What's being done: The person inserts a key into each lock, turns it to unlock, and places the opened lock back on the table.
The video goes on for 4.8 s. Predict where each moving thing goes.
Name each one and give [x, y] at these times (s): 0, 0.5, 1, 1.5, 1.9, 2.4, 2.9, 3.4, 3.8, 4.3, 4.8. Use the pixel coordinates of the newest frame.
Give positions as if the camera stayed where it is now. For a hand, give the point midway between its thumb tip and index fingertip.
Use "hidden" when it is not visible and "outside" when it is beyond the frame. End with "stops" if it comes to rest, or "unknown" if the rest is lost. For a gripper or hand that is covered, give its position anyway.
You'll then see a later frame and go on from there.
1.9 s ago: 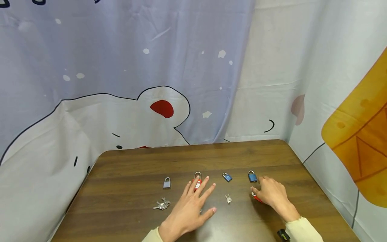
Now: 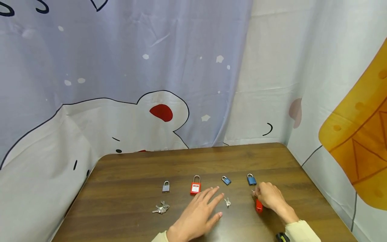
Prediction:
key with red tag: [258, 202] [252, 184] [247, 175] [236, 182] [227, 185] [213, 190] [207, 193] [207, 191] [207, 190] [206, 188] [215, 188]
left hand: [221, 201] [219, 190] [214, 182] [207, 176] [205, 176] [202, 180] [200, 184] [198, 184] [198, 186] [198, 186] [201, 183]
right hand: [254, 192] [248, 180] [242, 169] [230, 174] [221, 179] [208, 184] [203, 187] [207, 179] [200, 191] [204, 193] [213, 192]

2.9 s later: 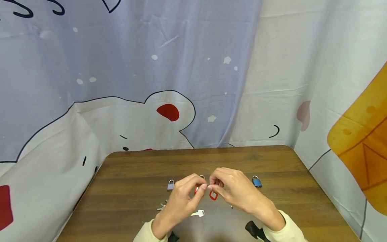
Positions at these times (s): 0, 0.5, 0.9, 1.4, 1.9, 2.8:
key with red tag: [212, 192] [212, 191] [212, 189] [211, 188] [220, 188] [248, 179]
left hand: [205, 184] [203, 184] [203, 185] [203, 185] [206, 183] [239, 174]
right hand: [208, 186] [212, 179] [205, 190] [209, 192] [218, 192] [240, 182]

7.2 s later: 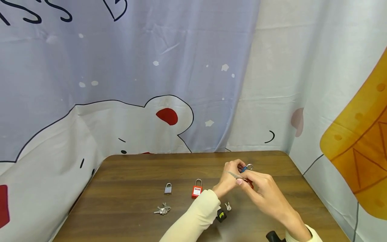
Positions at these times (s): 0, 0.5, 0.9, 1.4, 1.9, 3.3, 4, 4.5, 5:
key with red tag: [239, 177] [236, 177] [235, 176] [224, 173] [217, 172] [208, 174] [210, 175] stops
larger blue padlock: [246, 168] [236, 163] [228, 161] [209, 157] [200, 157] [196, 161] [201, 165] stops
left hand: [243, 170] [234, 165] [226, 162] [208, 159] [199, 157] [195, 160] [199, 165] stops
right hand: [236, 181] [233, 182] [230, 181] [220, 178] [212, 176] [203, 177] stops

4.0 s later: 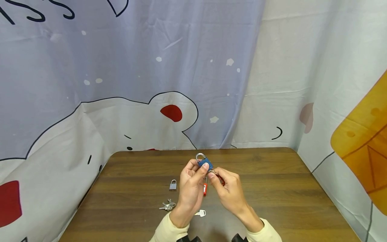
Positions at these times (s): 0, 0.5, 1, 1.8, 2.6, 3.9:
key with red tag: [215, 173] [214, 174] [213, 175] [214, 184] [213, 184] [203, 207]
larger blue padlock: [205, 163] [206, 164] [206, 164] [206, 164] [206, 166] [205, 191]
left hand: [203, 163] [204, 164] [204, 165] [204, 166] [204, 167] [206, 192]
right hand: [207, 176] [208, 176] [207, 176] [207, 177] [208, 178] [206, 186]

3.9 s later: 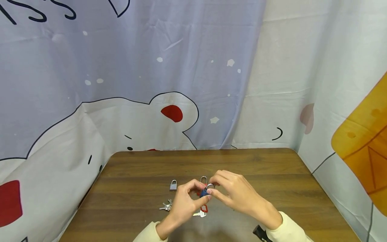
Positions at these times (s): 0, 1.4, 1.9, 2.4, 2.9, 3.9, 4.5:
key with red tag: [204, 207] hidden hidden hidden hidden hidden [232, 195]
larger blue padlock: [206, 191] [208, 195] [210, 195] [211, 194] [211, 190] [218, 182] [236, 178]
left hand: [207, 192] [205, 195] [205, 195] [205, 193] [205, 189] [217, 181] [236, 178]
right hand: [206, 187] [213, 187] [216, 191] [216, 188] [219, 177] [231, 188] [241, 190]

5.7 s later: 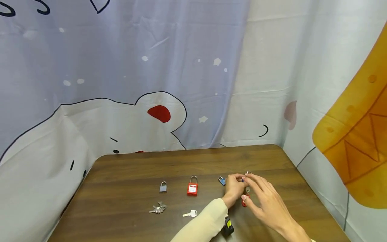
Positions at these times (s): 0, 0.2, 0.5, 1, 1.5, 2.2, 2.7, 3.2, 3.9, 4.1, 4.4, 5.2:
left hand: [245, 179] [244, 180] [243, 179] [243, 178] [241, 178] [229, 164] [212, 161] [199, 168] [195, 183] [194, 187] [194, 193] [193, 195]
right hand: [240, 186] [241, 186] [242, 186] [242, 185] [236, 181] [226, 173] [225, 168] [223, 169] [222, 189] [222, 192] [222, 197] [222, 201]

